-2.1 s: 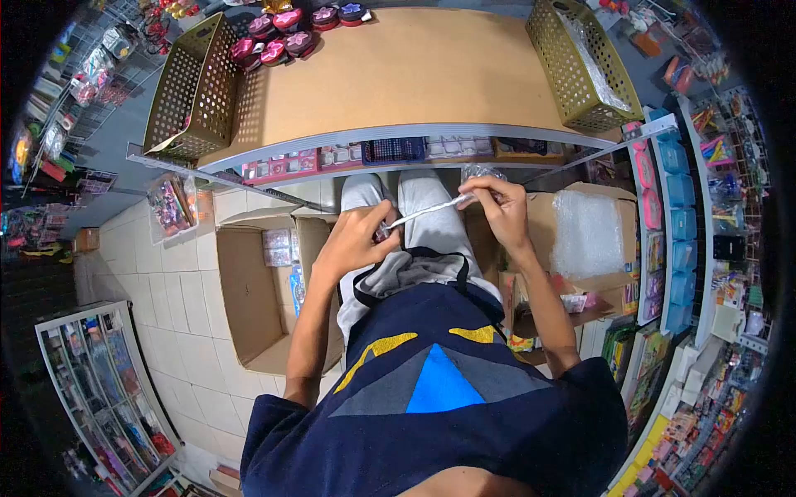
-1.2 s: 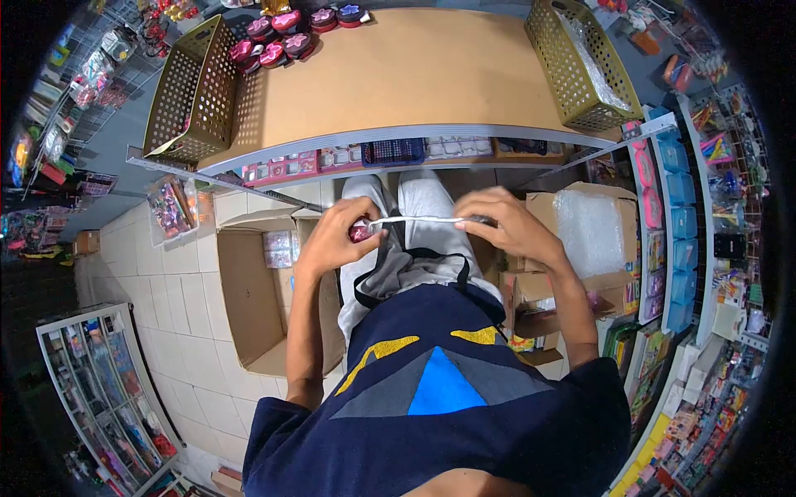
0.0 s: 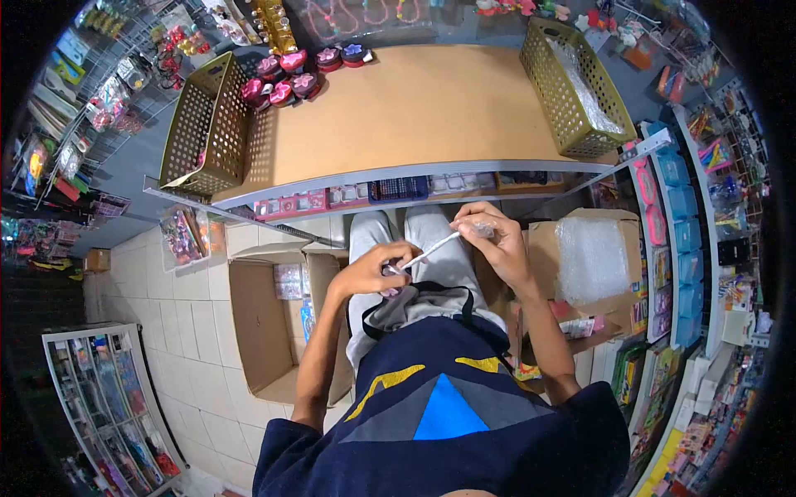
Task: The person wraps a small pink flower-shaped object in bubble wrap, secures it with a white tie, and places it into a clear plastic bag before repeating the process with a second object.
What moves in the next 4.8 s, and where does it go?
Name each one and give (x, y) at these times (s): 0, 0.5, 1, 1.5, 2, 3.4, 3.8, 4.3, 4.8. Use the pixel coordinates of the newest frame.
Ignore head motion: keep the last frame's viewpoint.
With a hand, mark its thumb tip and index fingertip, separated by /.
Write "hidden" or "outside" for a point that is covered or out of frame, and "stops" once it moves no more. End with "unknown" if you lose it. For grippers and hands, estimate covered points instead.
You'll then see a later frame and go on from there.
pink flower box wrapped in clear plastic: (393, 276) (403, 248) (409, 256) (390, 265) (387, 263) (392, 259) (393, 253) (387, 232) (412, 220)
left hand: (410, 280)/(398, 270) (406, 255)/(411, 242) (422, 254)/(420, 245) (405, 263)/(400, 253) (396, 270)/(396, 253) (407, 267)/(394, 245) (406, 260)/(407, 245) (406, 239)/(401, 207) (423, 220)/(419, 190)
right hand: (462, 229)/(456, 226) (480, 210)/(494, 192) (493, 189)/(509, 177) (484, 222)/(471, 225) (470, 247)/(467, 236) (446, 244)/(448, 241) (440, 207)/(435, 203) (427, 226)/(420, 219) (429, 204)/(433, 202)

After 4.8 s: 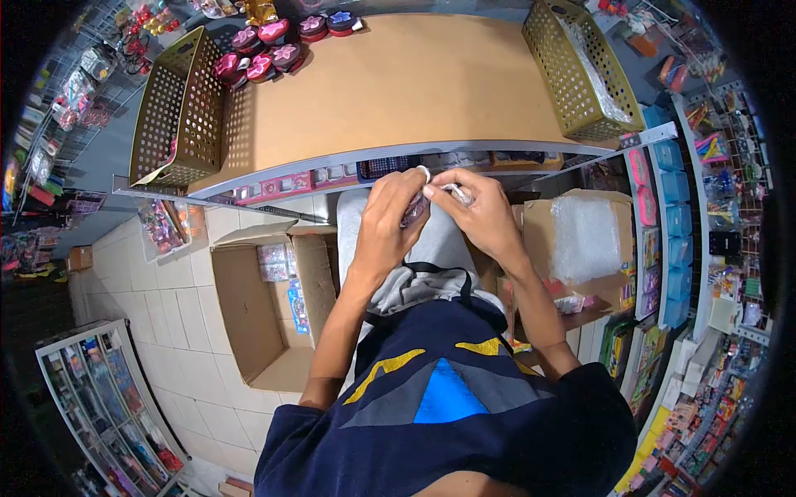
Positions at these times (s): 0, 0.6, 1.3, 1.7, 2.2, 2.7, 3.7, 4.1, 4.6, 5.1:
pink flower box wrapped in clear plastic: (414, 209) (410, 207) (403, 200) (418, 156) (475, 219) (450, 225) (406, 174) (412, 185) stops
left hand: (425, 207)/(424, 176) (395, 198)/(392, 173) (398, 193)/(394, 187) (399, 162)/(395, 162) (426, 207)/(417, 190) (406, 217)/(411, 196) (403, 160)/(367, 153) (408, 161)/(380, 164) (395, 155)/(367, 154) (398, 170)/(389, 152)
right hand: (433, 191)/(436, 187) (429, 199)/(434, 190) (409, 192)/(417, 189) (410, 176)/(409, 180) (414, 198)/(409, 178) (448, 190)/(433, 177) (419, 179)/(430, 162) (424, 174)/(416, 171) (413, 183)/(414, 178) (414, 165)/(407, 162)

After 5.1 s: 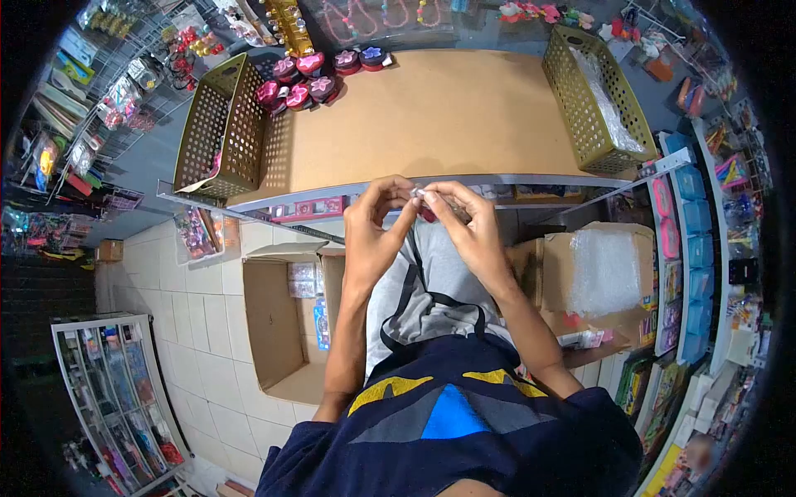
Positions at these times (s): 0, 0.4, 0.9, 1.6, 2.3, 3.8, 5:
pink flower box wrapped in clear plastic: (425, 210) (428, 215) (425, 234) (407, 228) (426, 254) (432, 264) (425, 270)
left hand: (416, 201)/(408, 184) (421, 217)/(415, 201) (412, 235)/(387, 207) (397, 244)/(380, 259) (415, 241)/(409, 218) (429, 249)/(430, 233) (429, 259)/(425, 250)
right hand: (429, 197)/(424, 194) (436, 221)/(431, 209) (428, 239)/(432, 223) (410, 231)/(424, 225) (437, 248)/(452, 247) (445, 249)/(438, 233) (445, 258)/(446, 246)

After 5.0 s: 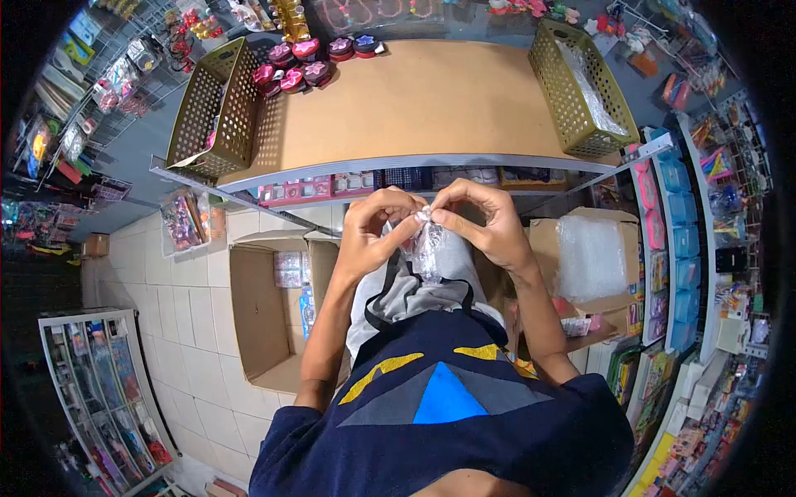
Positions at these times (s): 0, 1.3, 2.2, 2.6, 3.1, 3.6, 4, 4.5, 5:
pink flower box wrapped in clear plastic: (415, 234) (413, 229) (427, 240) (414, 250) (404, 255) (412, 256) (402, 266) (390, 209) (371, 189)
left hand: (419, 223)/(415, 213) (423, 223)/(417, 206) (442, 225)/(429, 199) (440, 247)/(436, 217) (425, 244)/(422, 223) (431, 241)/(428, 225) (422, 242)/(415, 236) (389, 190)/(383, 161) (371, 214)/(358, 173)
right hand: (435, 220)/(435, 210) (436, 214)/(434, 209) (455, 220)/(456, 211) (449, 241)/(451, 229) (441, 225)/(432, 227) (441, 233)/(440, 229) (440, 227)/(432, 230) (402, 236)/(416, 168) (382, 208)/(382, 166)

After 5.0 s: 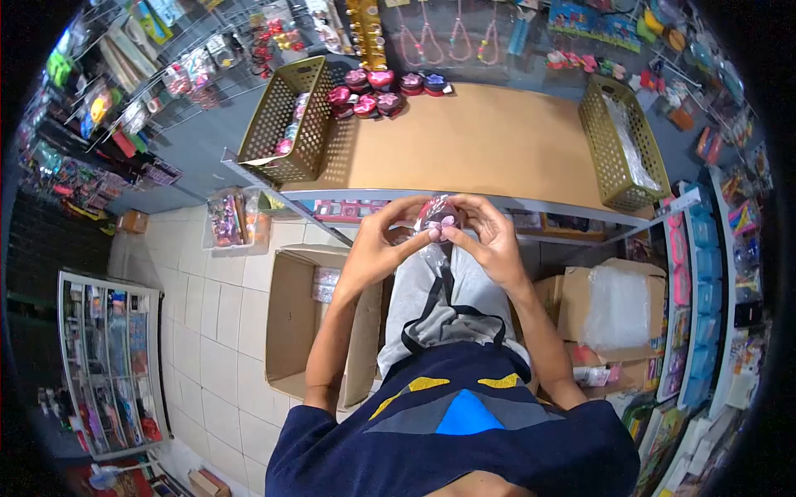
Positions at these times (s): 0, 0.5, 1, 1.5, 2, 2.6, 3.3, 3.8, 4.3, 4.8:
pink flower box wrapped in clear plastic: (438, 217) (269, 102) (286, 132) (271, 135) (273, 130) (275, 125) (278, 139) (281, 138) stops
long clear plastic bag: hidden hidden hidden hidden hidden hidden hidden (628, 138) (660, 101) (499, 201)
left hand: (435, 240)/(427, 202) (265, 103)/(252, 96) (294, 129)/(279, 113) (278, 138)/(267, 129) (263, 154)/(261, 151) (275, 141)/(272, 120) (281, 126)/(282, 91) (325, 112)/(316, 89) (389, 120)/(382, 106) (495, 193)/(504, 206)
right hand: (446, 235)/(449, 199) (504, 243)/(504, 231) (489, 289)/(487, 279) (488, 291)/(487, 281) (483, 305)/(482, 293) (498, 299)/(499, 288) (615, 186)/(614, 178) (631, 152)/(637, 146) (666, 142)/(659, 139) (504, 260)/(508, 267)

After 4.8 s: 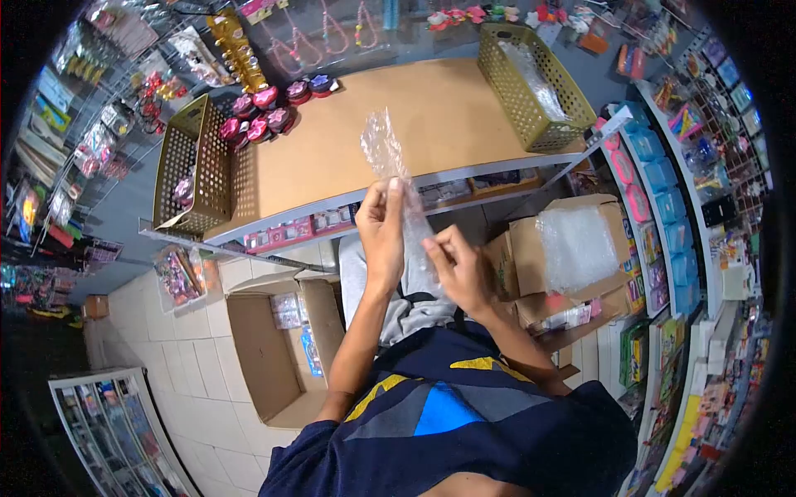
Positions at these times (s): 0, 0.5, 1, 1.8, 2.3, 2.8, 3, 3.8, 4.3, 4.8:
long clear plastic bag: (400, 186) (400, 205) (404, 211) (391, 221) (396, 236) (379, 217) (390, 179) (401, 158) (382, 186) (369, 262)
left hand: (392, 181)/(407, 190) (388, 214)/(396, 233) (408, 226)/(391, 226) (386, 215)/(381, 206) (380, 214)/(372, 193) (337, 194)/(339, 190) (396, 208)/(390, 211) (402, 225)/(400, 230) (383, 233)/(385, 228) (363, 274)/(363, 266)
right hand: (426, 245)/(433, 249) (411, 209)/(413, 201) (403, 206)/(405, 193) (402, 227)/(396, 214) (412, 210)/(410, 203) (398, 220)/(395, 223) (411, 193)/(407, 197) (413, 194)/(412, 202) (397, 211)/(408, 224) (401, 246)/(392, 230)

